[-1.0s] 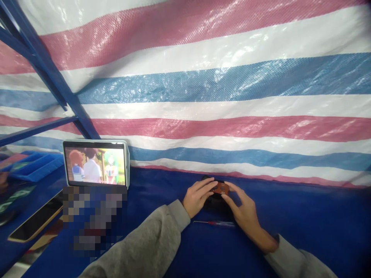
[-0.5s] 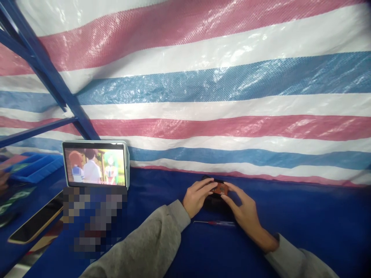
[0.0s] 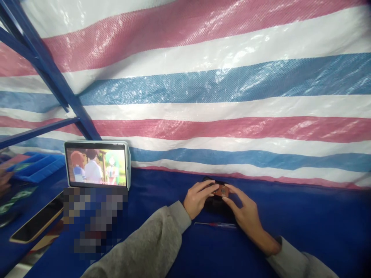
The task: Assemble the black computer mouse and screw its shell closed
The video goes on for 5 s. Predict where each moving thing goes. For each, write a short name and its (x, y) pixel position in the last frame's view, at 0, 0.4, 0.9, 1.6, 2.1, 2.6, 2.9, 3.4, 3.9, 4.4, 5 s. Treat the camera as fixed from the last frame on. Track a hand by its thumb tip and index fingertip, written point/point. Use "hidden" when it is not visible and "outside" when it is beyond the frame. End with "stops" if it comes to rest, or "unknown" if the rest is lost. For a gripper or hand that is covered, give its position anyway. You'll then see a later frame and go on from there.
small green and brown circuit board: (220, 191) (220, 191) (220, 189) (221, 189) (220, 189) (220, 192) (221, 192) (217, 201) stops
black mouse top shell: (211, 179) (211, 179) (211, 179) (211, 179) (211, 179) (211, 179) (211, 179) (219, 186) stops
left hand: (209, 192)/(219, 186) (212, 193)/(217, 182) (215, 193)/(216, 182) (215, 194)/(216, 180) (214, 193)/(215, 180) (216, 197)/(217, 182) (217, 197)/(218, 184) (213, 203)/(215, 195) (215, 206)/(215, 198) stops
right hand: (225, 196)/(226, 186) (227, 196)/(224, 193) (228, 194)/(225, 192) (225, 195)/(226, 185) (225, 196)/(226, 185) (227, 195)/(225, 196) (228, 196)/(231, 207) (237, 191)/(231, 190) (234, 191)/(229, 191) (227, 192)/(223, 186) (225, 193)/(223, 187)

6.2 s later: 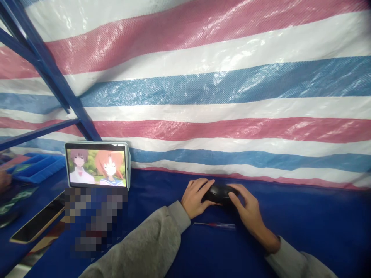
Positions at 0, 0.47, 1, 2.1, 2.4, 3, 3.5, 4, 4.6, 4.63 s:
black mouse base: (220, 209) (220, 210) (219, 207) (219, 207) (219, 207) (219, 207) (219, 207) (219, 207) (218, 192) (218, 191)
left hand: (217, 203)/(214, 181) (218, 216)/(215, 180) (215, 213)/(213, 179) (214, 212)/(214, 181) (214, 212)/(214, 181) (214, 212)/(214, 181) (215, 213)/(214, 182) (214, 212)/(214, 182) (213, 197)/(210, 180) (213, 196)/(210, 180)
right hand: (229, 194)/(227, 187) (222, 206)/(220, 189) (221, 206)/(216, 191) (221, 205)/(216, 192) (221, 205)/(216, 192) (222, 205)/(217, 192) (221, 205)/(217, 192) (221, 206)/(216, 192) (225, 200)/(221, 185) (225, 199)/(221, 185)

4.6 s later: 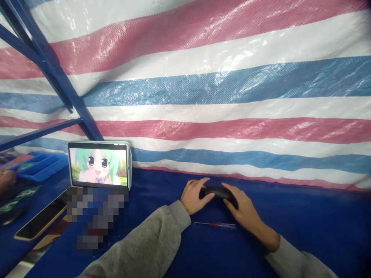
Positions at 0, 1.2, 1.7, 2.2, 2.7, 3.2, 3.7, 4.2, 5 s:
black mouse base: (219, 191) (218, 198) stops
small screwdriver with clear and red handle: (217, 225) (221, 187) (225, 183) (221, 186) (228, 178) (236, 179) (233, 179) (234, 181) (235, 184)
left hand: (214, 196)/(211, 180) (211, 189)/(215, 191) (213, 191)/(212, 191) (211, 190)/(210, 192) (218, 203)/(218, 186) (219, 205)/(217, 188) stops
right hand: (226, 199)/(222, 185) (227, 182)/(228, 187) (233, 179)/(232, 183) (229, 182)/(227, 186) (231, 171)/(234, 176) (233, 171)/(241, 179) (229, 173)/(237, 180) (232, 176)/(232, 179) (234, 177)/(231, 180)

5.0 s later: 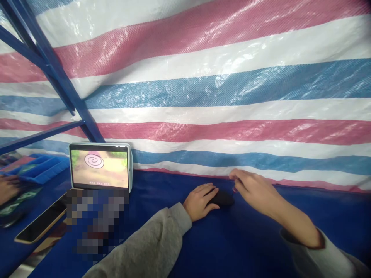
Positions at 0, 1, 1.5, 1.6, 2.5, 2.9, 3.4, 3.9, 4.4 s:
right hand: (235, 178)/(233, 182) (231, 178)/(233, 182) (230, 178)/(233, 182) (231, 177)/(233, 181) (233, 180)/(233, 180) (236, 181)/(230, 180) (230, 181)/(228, 179) (228, 179)/(227, 178) (237, 181)/(229, 172)

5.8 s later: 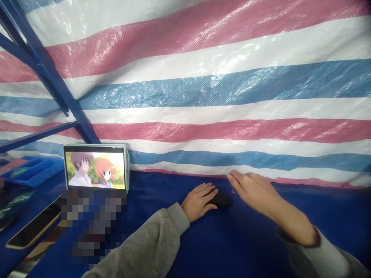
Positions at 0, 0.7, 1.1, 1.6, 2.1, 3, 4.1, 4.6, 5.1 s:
small screwdriver with clear and red handle: (234, 188) (238, 182) (237, 182) (241, 184) (235, 186) (234, 187) (237, 183) (235, 186) (234, 187)
right hand: (232, 177)/(232, 182) (238, 169)/(236, 183) (239, 168)/(238, 180) (244, 172)/(238, 179) (241, 175)/(234, 179) (238, 174)/(229, 173) (232, 176)/(236, 182) (228, 176)/(233, 180) (234, 176)/(234, 180)

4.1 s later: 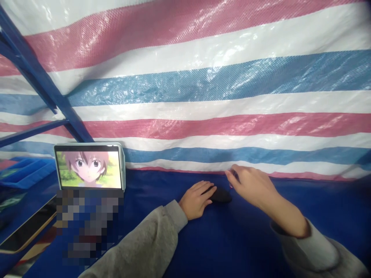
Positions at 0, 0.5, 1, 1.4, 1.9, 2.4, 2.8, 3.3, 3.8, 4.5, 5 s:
small screwdriver with clear and red handle: (234, 179) (232, 182) (231, 183) (231, 181) (232, 181) (232, 180) (223, 192) (214, 222) stops
left hand: (212, 201)/(218, 189) (212, 201)/(218, 189) (212, 201)/(218, 188) (212, 200)/(217, 188) (212, 200)/(218, 188) (212, 205)/(218, 191) (211, 198)/(214, 185) (208, 190)/(212, 186) (207, 193)/(210, 191) (207, 193)/(207, 195) (204, 193)/(204, 196)
right hand: (229, 172)/(233, 178) (225, 172)/(230, 176) (231, 173)/(231, 177) (230, 172)/(230, 176) (227, 173)/(230, 172) (225, 174)/(228, 172) (231, 189)/(224, 187) (229, 223)/(223, 223) (216, 196)/(213, 188) stops

